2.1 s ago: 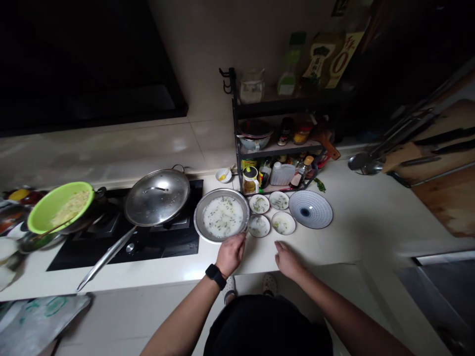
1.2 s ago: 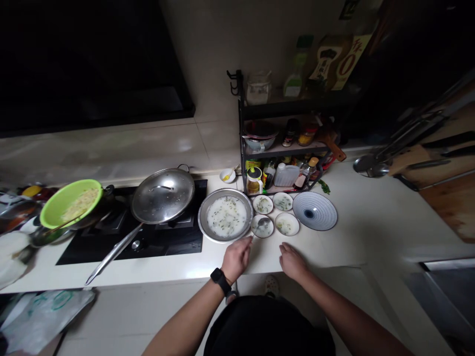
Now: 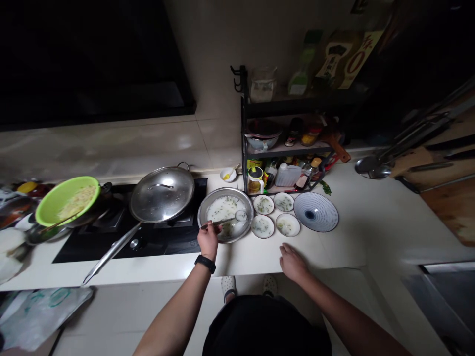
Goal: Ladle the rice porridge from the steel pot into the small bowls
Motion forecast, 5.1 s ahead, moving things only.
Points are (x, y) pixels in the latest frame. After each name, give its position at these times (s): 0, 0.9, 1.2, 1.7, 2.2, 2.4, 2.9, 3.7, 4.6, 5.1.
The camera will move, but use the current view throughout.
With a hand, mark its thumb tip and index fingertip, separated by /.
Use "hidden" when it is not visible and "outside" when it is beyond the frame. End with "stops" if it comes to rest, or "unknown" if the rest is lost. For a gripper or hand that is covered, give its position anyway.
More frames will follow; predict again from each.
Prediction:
small steel ladle: hidden (224, 215) (223, 215) (222, 216) (223, 215) (225, 215) (247, 217) (277, 221) (289, 229) (237, 211)
right hand: (283, 257)/(280, 246) (284, 252)/(282, 244) (285, 252)/(283, 244) (285, 253)/(283, 243) (285, 253)/(283, 243) (284, 253)/(283, 243) (287, 254)/(283, 245) (303, 261)/(298, 252) (294, 256)/(289, 247) (287, 254)/(281, 242)

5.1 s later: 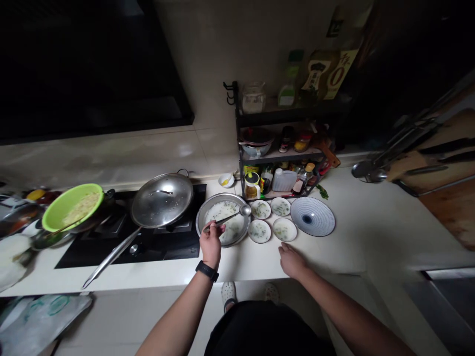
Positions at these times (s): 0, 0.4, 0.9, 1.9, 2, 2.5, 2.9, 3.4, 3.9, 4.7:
small steel ladle: (232, 216) (221, 219) (222, 224) (221, 226) (222, 225) (239, 220) (266, 224) (284, 233) (244, 216) (218, 226)
left hand: (214, 222)/(214, 221) (203, 223)/(205, 224) (212, 229)/(213, 229) (201, 229)/(202, 230) (201, 229)/(202, 229) (220, 219)/(221, 220) (251, 220)/(253, 222) (280, 255)/(288, 249) (226, 223)/(227, 222) (209, 229)/(211, 229)

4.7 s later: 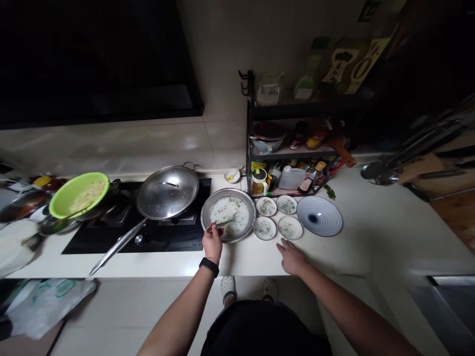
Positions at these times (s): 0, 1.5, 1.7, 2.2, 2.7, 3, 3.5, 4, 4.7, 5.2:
small steel ladle: (223, 221) (253, 221) (269, 223) (288, 228) (281, 225) (237, 211) (223, 217) (224, 218) (239, 214) (270, 219)
left hand: (215, 224)/(216, 224) (235, 218)/(236, 220) (253, 217)/(253, 220) (285, 238)/(290, 234) (270, 233)/(273, 229) (224, 216)/(225, 216) (215, 223)/(216, 221) (206, 222)/(208, 221) (219, 215)/(221, 215) (254, 214)/(256, 217)

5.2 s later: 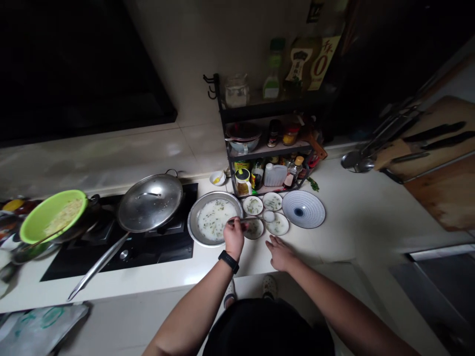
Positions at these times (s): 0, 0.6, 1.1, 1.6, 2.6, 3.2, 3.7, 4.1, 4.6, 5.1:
small steel ladle: (254, 219) (277, 228) (223, 216) (211, 223) (214, 223) (214, 222) (241, 221) (259, 220) (271, 225) (255, 216)
left hand: (238, 215)/(241, 218) (274, 253)/(281, 246) (206, 222)/(209, 221) (202, 229)/(203, 227) (195, 228)/(197, 229) (193, 226)/(196, 227) (223, 220)/(225, 222) (247, 219)/(250, 220) (270, 237)/(274, 233) (237, 218)/(238, 218)

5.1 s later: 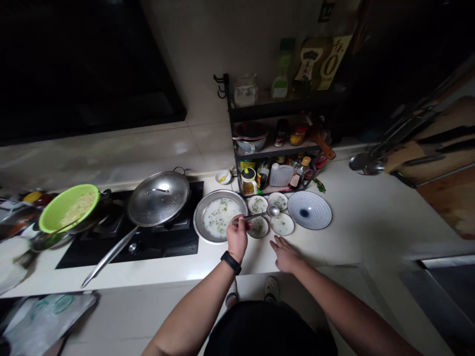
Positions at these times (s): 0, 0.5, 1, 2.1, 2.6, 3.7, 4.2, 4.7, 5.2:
small steel ladle: (260, 215) (212, 222) (211, 226) (227, 224) (245, 229) (215, 225) (213, 223) (213, 220) (223, 218)
left hand: (242, 216)/(243, 216) (198, 224)/(200, 225) (199, 227)/(202, 228) (210, 224)/(211, 226) (239, 241)/(243, 235) (205, 231)/(206, 230) (196, 228)/(197, 229) (194, 225)/(196, 226) (203, 220)/(205, 222)

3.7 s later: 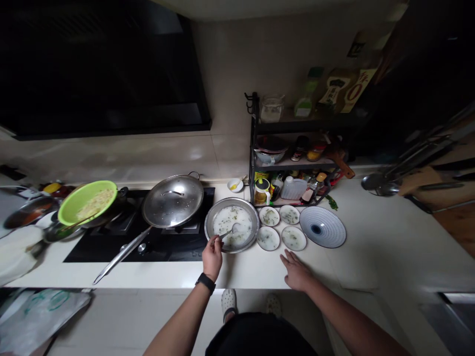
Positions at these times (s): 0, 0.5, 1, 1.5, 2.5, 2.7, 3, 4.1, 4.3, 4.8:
small steel ladle: (229, 232) (226, 230) (228, 228) (239, 226) (297, 240) (300, 243) (280, 230) (226, 224) (226, 223) (229, 222)
left hand: (219, 238)/(219, 237) (210, 234)/(210, 235) (209, 231)/(209, 232) (220, 227)/(220, 228) (291, 251)/(295, 245) (294, 268)/(302, 261) (264, 236)/(265, 233) (211, 227)/(211, 228) stops

